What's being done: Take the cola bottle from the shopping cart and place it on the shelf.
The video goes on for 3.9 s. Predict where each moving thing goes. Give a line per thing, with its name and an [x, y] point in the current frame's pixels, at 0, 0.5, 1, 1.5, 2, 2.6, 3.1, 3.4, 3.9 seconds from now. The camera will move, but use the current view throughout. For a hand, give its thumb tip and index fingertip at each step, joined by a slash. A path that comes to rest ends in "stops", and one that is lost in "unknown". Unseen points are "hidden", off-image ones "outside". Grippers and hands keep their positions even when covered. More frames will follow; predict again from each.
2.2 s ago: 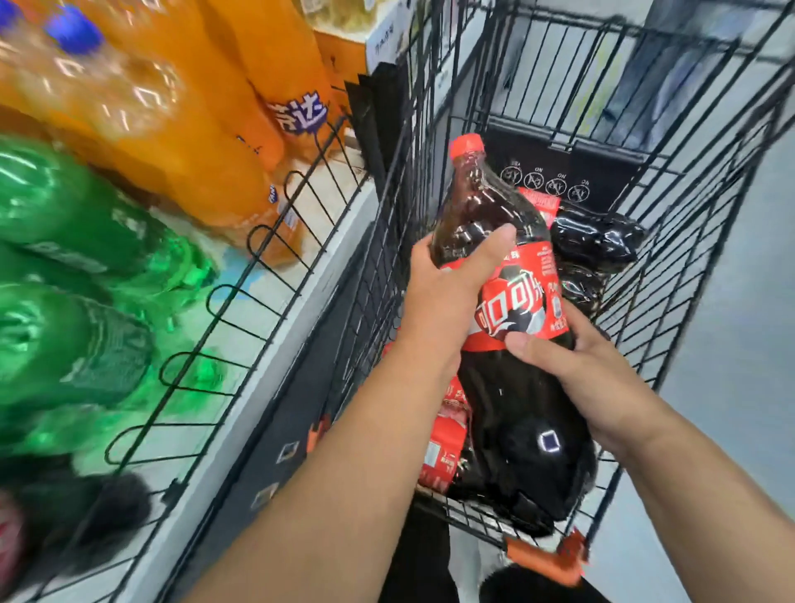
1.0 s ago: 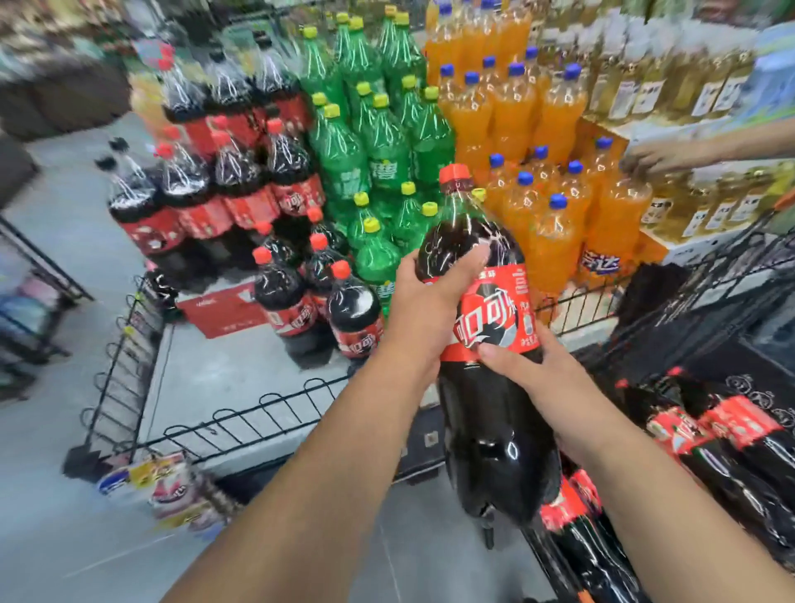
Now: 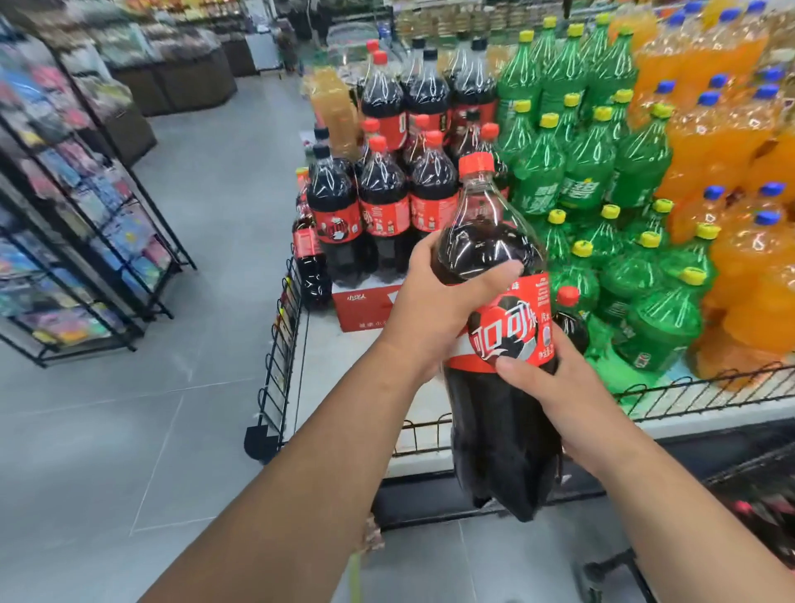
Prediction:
red-capped cola bottle: [497, 342] [498, 305] [495, 306] [488, 334] [490, 354] [491, 361] [491, 360] [492, 358] [496, 366]
left hand: [516, 284]/[469, 244] [525, 286]/[476, 230] [521, 310]/[476, 248] [505, 345]/[472, 288] [504, 371]/[472, 316] [500, 383]/[473, 325] [501, 386]/[470, 324] [496, 373]/[474, 320] [496, 370]/[498, 320]
right hand: [501, 374]/[500, 318] [502, 346]/[501, 294] [482, 364]/[503, 311] [470, 380]/[494, 331] [473, 394]/[494, 345] [472, 399]/[499, 352] [477, 396]/[505, 359] [490, 394]/[506, 354] [509, 400]/[533, 355]

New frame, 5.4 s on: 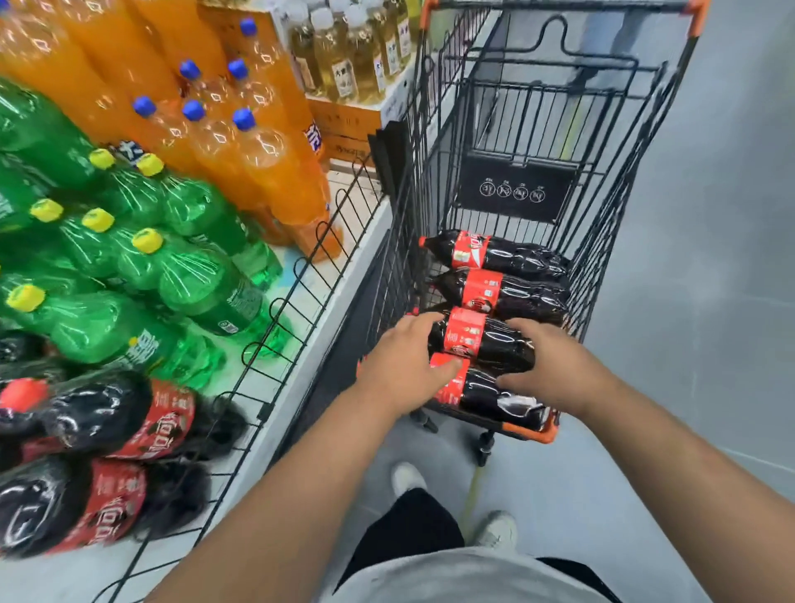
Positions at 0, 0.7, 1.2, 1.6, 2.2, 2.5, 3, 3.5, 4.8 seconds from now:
red-capped cola bottle: [478, 338] [478, 338] [476, 334] [477, 335] [476, 323] [474, 300] [462, 271] [453, 256] outside
left hand: [459, 360]/[440, 312] [456, 319]/[433, 314] [443, 292]/[430, 326] [437, 302]/[428, 323] [443, 292]/[426, 295] [454, 265]/[433, 264] [447, 221]/[430, 221] [430, 196]/[405, 196] outside
right hand: [495, 382]/[507, 316] [483, 350]/[499, 316] [482, 356]/[487, 312] [476, 354]/[484, 310] [474, 334]/[476, 305] [468, 312]/[479, 291] [456, 282]/[462, 263] [454, 276]/[450, 248] outside

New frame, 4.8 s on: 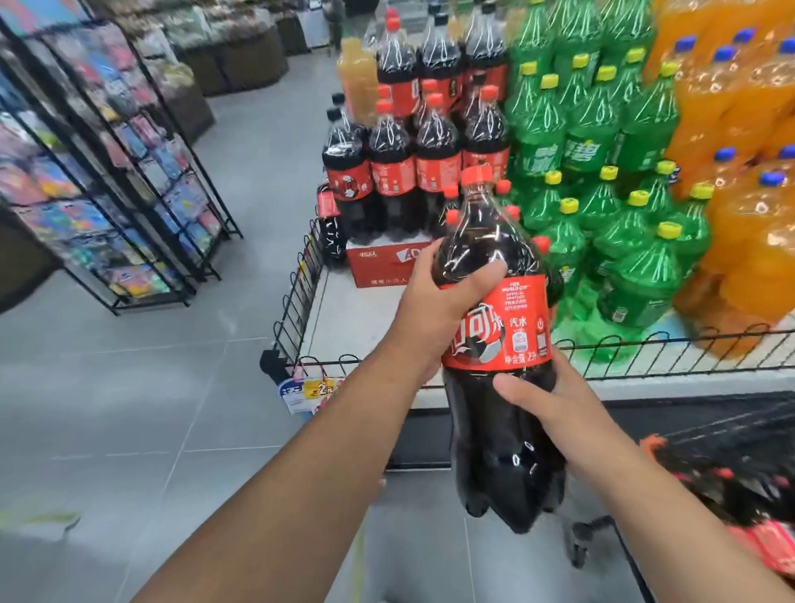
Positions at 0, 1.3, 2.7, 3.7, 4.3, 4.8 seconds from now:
red-capped cola bottle: [497, 348] [377, 211] [410, 231] [412, 238] [409, 246] [409, 246]
left hand: [502, 279]/[477, 255] [390, 193]/[365, 160] [417, 239]/[402, 209] [414, 256]/[399, 220] [379, 245]/[371, 228] [383, 238]/[382, 212]
right hand: [496, 391]/[498, 337] [379, 254]/[391, 223] [396, 263]/[418, 269] [403, 268]/[416, 272] [376, 284]/[401, 262] [381, 281]/[404, 238]

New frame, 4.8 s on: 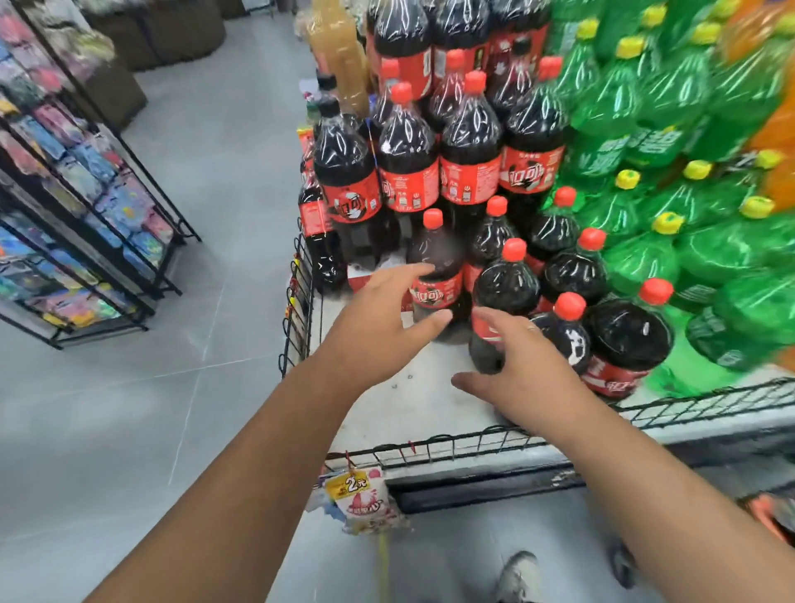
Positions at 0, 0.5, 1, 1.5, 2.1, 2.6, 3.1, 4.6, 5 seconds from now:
left hand: [445, 312]/[432, 265] [672, 469]/[669, 383] outside outside outside outside outside outside outside
right hand: [449, 377]/[468, 301] [670, 529]/[736, 428] outside outside outside outside outside outside outside

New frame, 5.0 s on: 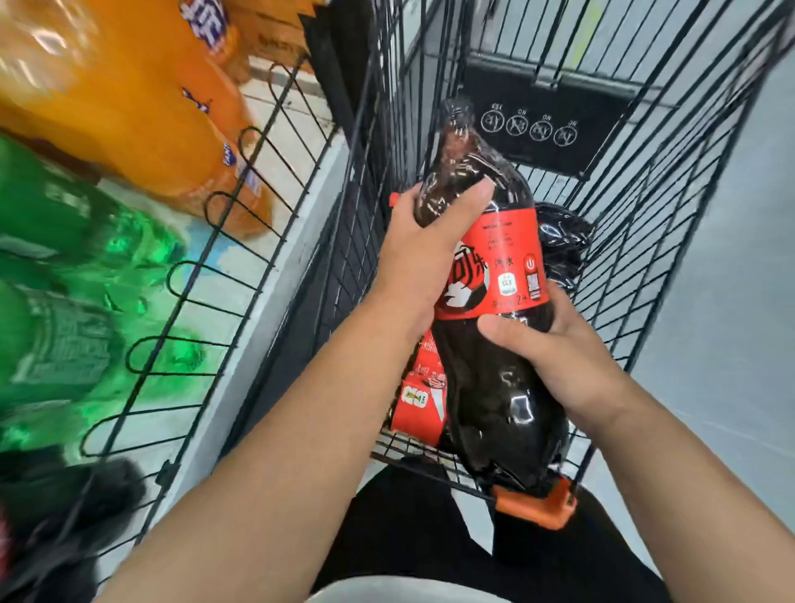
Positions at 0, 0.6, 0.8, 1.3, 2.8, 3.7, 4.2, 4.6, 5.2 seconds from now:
black-capped cola bottle: [492, 298] [594, 528] outside hidden hidden hidden outside outside outside
left hand: [493, 194]/[460, 193] [572, 276]/[443, 227] unknown
right hand: [474, 333]/[493, 277] outside/[547, 389] outside/[513, 589] unknown

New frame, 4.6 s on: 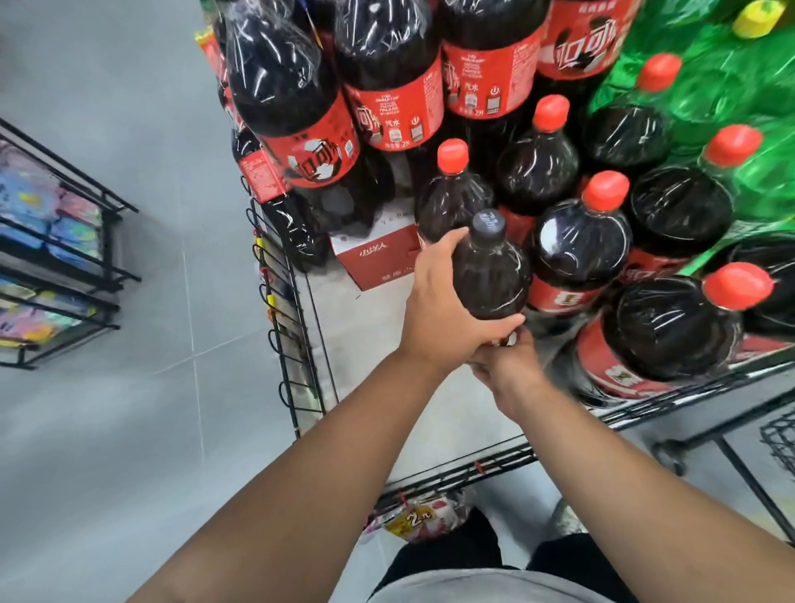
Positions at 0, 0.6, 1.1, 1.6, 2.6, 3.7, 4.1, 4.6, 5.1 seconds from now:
black-capped cola bottle: [489, 283] [488, 279] [489, 279] [484, 292] [707, 484] hidden hidden hidden hidden
left hand: [513, 322]/[459, 237] [517, 320]/[461, 241] [516, 315]/[458, 243] [498, 330]/[453, 240] outside outside outside outside outside
right hand: [458, 356]/[491, 317] [459, 340]/[497, 311] [462, 343]/[500, 313] [470, 368]/[515, 323] outside outside outside outside outside

